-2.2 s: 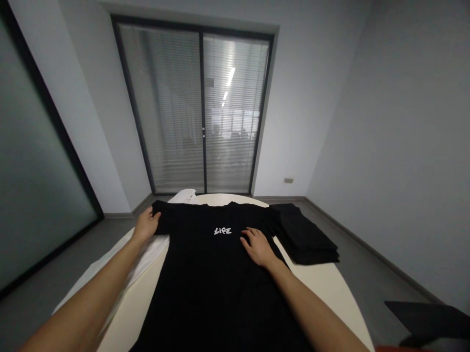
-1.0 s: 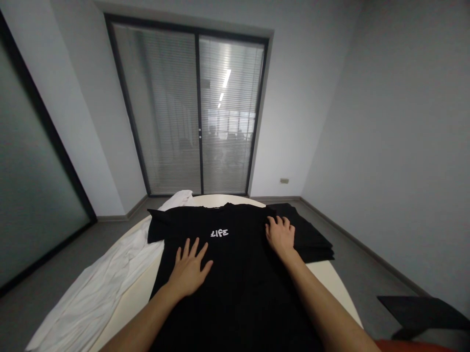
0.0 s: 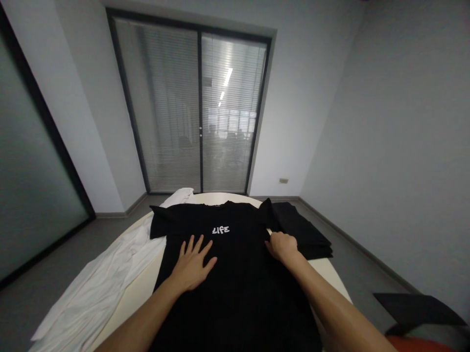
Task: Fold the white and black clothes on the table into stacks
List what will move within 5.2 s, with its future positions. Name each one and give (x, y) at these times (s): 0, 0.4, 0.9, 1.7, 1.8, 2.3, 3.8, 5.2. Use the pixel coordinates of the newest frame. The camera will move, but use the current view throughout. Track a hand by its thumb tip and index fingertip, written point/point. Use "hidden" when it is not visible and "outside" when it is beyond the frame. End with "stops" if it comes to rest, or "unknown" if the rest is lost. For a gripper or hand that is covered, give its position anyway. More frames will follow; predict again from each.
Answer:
left hand: (216, 258)/(212, 241) (211, 253)/(213, 241) (211, 257)/(214, 244) (215, 261)/(221, 253) (220, 267)/(223, 264) (240, 345)/(235, 331) (207, 270)/(203, 249) (163, 227)/(157, 221)
right hand: (268, 239)/(272, 240) (280, 241)/(280, 240) (273, 258)/(271, 237) (278, 263)/(277, 253) (276, 267)/(281, 263) (293, 287)/(295, 286) (244, 238)/(242, 229) outside

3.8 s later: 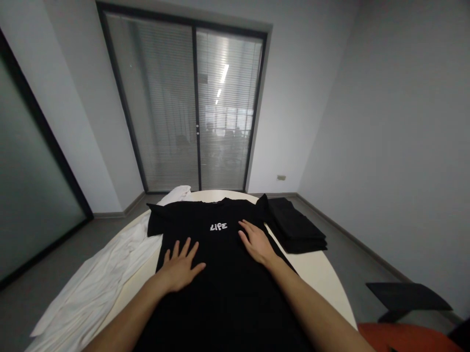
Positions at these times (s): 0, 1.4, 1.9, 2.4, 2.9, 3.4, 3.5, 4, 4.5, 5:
black T-shirt with white LIFE print: (220, 264) (219, 262) (219, 263) (220, 262) (220, 262) (219, 262) (220, 262) (219, 262) (218, 259) (217, 254)
left hand: (204, 265)/(200, 245) (160, 224)/(153, 218) (156, 220)/(140, 220) (160, 221)/(153, 215) (174, 230)/(182, 217) (178, 237)/(177, 226) (174, 236)/(173, 229) (164, 238)/(166, 236) (168, 240)/(167, 240) (170, 238)/(168, 239)
right hand: (240, 232)/(238, 224) outside unknown

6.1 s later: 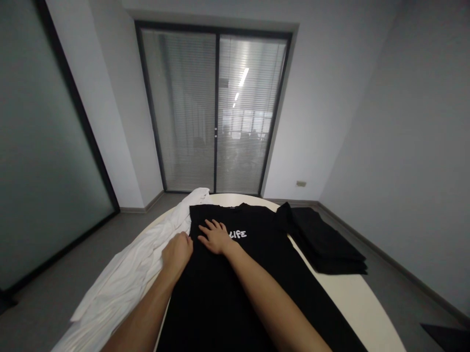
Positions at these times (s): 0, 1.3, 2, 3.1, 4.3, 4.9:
black T-shirt with white LIFE print: (239, 271) (243, 277) (244, 280) (249, 278) (247, 271) (247, 270)
left hand: (188, 237)/(187, 239) (196, 245)/(192, 231) (191, 252)/(187, 240) (220, 254)/(220, 245) (225, 266)/(217, 269) (229, 266)/(222, 268)
right hand: (198, 237)/(199, 227) (234, 251)/(233, 243) (304, 258)/(297, 251) (234, 250)/(233, 243) (217, 223)/(218, 221) (221, 217)/(225, 209)

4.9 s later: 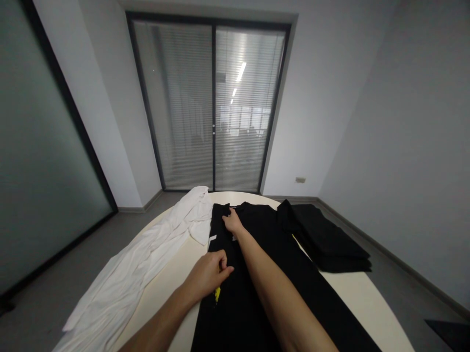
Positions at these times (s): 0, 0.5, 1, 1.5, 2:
black T-shirt with white LIFE print: (250, 271) (252, 280) (258, 287) stops
left hand: (231, 268)/(224, 270) (216, 257)/(222, 254) (219, 258)/(232, 249) (221, 254)/(234, 250) (225, 251)/(230, 251)
right hand: (222, 216)/(225, 208) (232, 247)/(234, 248) (229, 292)/(220, 289) outside outside

